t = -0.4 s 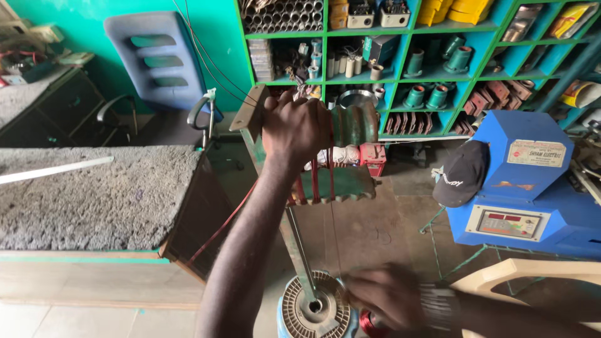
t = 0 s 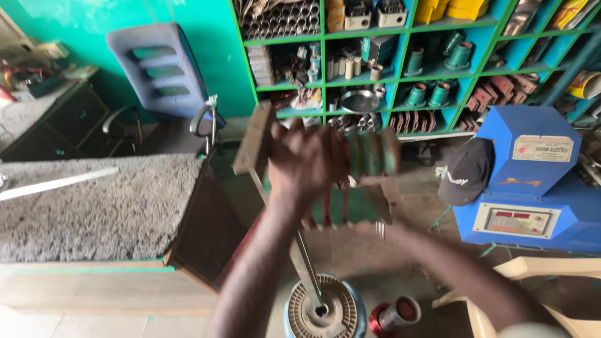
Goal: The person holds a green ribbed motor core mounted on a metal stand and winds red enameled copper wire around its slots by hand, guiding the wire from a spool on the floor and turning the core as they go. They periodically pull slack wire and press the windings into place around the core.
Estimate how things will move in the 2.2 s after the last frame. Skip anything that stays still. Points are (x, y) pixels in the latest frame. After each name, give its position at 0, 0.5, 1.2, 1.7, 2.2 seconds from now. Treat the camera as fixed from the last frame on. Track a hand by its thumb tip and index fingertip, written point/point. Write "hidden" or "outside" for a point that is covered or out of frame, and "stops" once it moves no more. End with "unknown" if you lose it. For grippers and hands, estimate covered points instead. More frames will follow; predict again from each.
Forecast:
green ribbed winding core on metal stand: (346, 177) (363, 192) (360, 183) (367, 185) (352, 184)
red enameled copper wire: (346, 195) (363, 204) (358, 198) (359, 199) (350, 192)
left hand: (334, 138)/(325, 147) (358, 158)/(346, 159) (354, 139)/(342, 147) (350, 141)/(342, 148) (338, 141)/(332, 144)
right hand: (349, 196)/(353, 193) (362, 131)/(367, 126) (356, 221)/(358, 215) (354, 147)/(356, 139) (362, 101)/(361, 92)

